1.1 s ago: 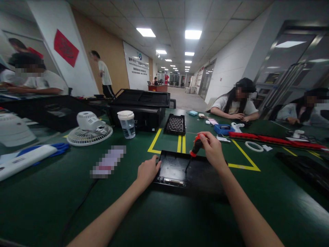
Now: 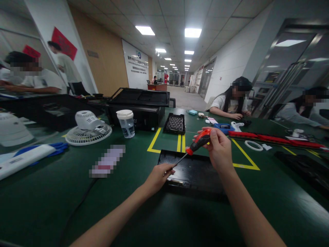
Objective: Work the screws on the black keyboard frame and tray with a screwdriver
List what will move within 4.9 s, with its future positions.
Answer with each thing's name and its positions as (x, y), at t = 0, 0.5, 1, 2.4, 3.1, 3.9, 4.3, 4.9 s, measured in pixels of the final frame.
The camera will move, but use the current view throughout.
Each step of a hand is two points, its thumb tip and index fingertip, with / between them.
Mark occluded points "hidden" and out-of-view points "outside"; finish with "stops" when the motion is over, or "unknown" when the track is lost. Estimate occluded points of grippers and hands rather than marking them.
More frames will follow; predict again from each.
red and black screwdriver: (194, 147) (196, 146) (205, 144) (205, 145) (205, 150) (204, 152) (209, 149) (190, 151)
small black screw: hidden hidden hidden (169, 167) (172, 174) (175, 176) (174, 171) (166, 173)
left hand: (173, 171)/(178, 165) (174, 173)/(177, 168) (173, 170)/(174, 167) (169, 168)/(168, 167) (172, 175)/(171, 173) (175, 177)/(175, 175) (168, 165)/(171, 163) (157, 163)/(155, 162)
right hand: (213, 131)/(204, 130) (217, 129)/(208, 128) (232, 126)/(220, 124) (242, 129)/(226, 124) (243, 133)/(225, 128) (237, 134)/(223, 131) (246, 129)/(231, 127) (212, 133)/(204, 132)

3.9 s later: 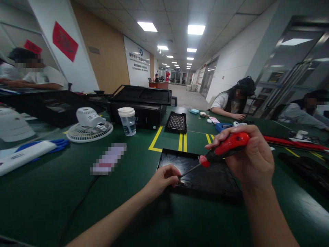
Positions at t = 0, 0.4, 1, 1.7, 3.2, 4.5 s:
red and black screwdriver: (215, 154) (220, 151) (198, 152) (178, 156) (171, 152) (166, 153)
small black screw: (179, 178) (181, 173) (172, 175) (161, 181) hidden hidden
left hand: (180, 179)/(179, 176) (172, 165)/(175, 163) (160, 163)/(158, 161) (159, 163)/(157, 164) stops
right hand: (255, 136)/(238, 133) (265, 131)/(247, 128) (222, 134)/(213, 132) (193, 139)/(186, 138) (181, 134)/(175, 133) (173, 135)/(168, 135)

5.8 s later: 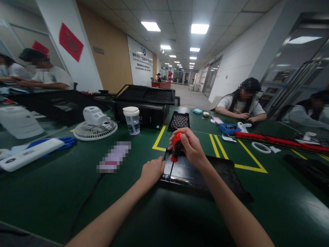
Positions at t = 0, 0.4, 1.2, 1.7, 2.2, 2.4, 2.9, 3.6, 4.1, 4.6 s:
left hand: (165, 162)/(162, 163) (165, 162)/(162, 163) (165, 162)/(162, 163) (170, 170)/(172, 169) (171, 175)/(171, 178) (170, 175)/(171, 178) (170, 175)/(171, 178) (170, 175)/(172, 177) (167, 161)/(167, 156) (166, 162)/(167, 157)
right hand: (182, 135)/(176, 135) (182, 136)/(176, 136) (183, 136)/(176, 136) (184, 137)/(177, 137) (184, 138)/(178, 137) (184, 138)/(177, 137) (184, 138)/(177, 138) (181, 144)/(176, 137) (181, 144)/(175, 138) (184, 145)/(176, 137)

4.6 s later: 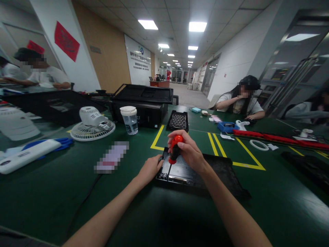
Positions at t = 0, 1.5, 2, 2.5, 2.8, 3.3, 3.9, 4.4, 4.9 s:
right hand: (178, 144)/(170, 136) (175, 144)/(169, 135) (172, 143)/(169, 133) (173, 143)/(166, 133) (175, 146)/(168, 130) (176, 146)/(170, 130) (177, 147)/(171, 135) (174, 147)/(171, 137) (171, 147)/(171, 141)

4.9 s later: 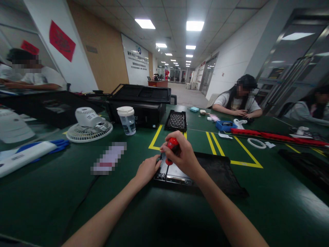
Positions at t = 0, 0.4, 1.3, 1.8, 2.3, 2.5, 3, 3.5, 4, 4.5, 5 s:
right hand: (165, 148)/(165, 141) (163, 148)/(162, 139) (172, 144)/(160, 136) (170, 148)/(161, 141) (170, 148)/(163, 143) (169, 148)/(164, 142) (167, 147)/(165, 143) (166, 146)/(166, 142) stops

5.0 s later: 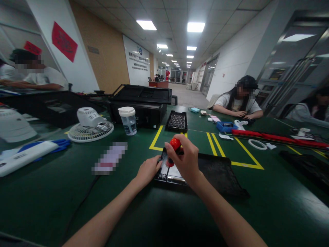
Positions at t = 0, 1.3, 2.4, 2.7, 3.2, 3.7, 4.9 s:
right hand: (167, 144)/(171, 144) (170, 140)/(177, 138) (177, 139)/(168, 137) (177, 140)/(168, 140) (178, 140)/(171, 141) (182, 142)/(175, 142) (178, 146)/(171, 144)

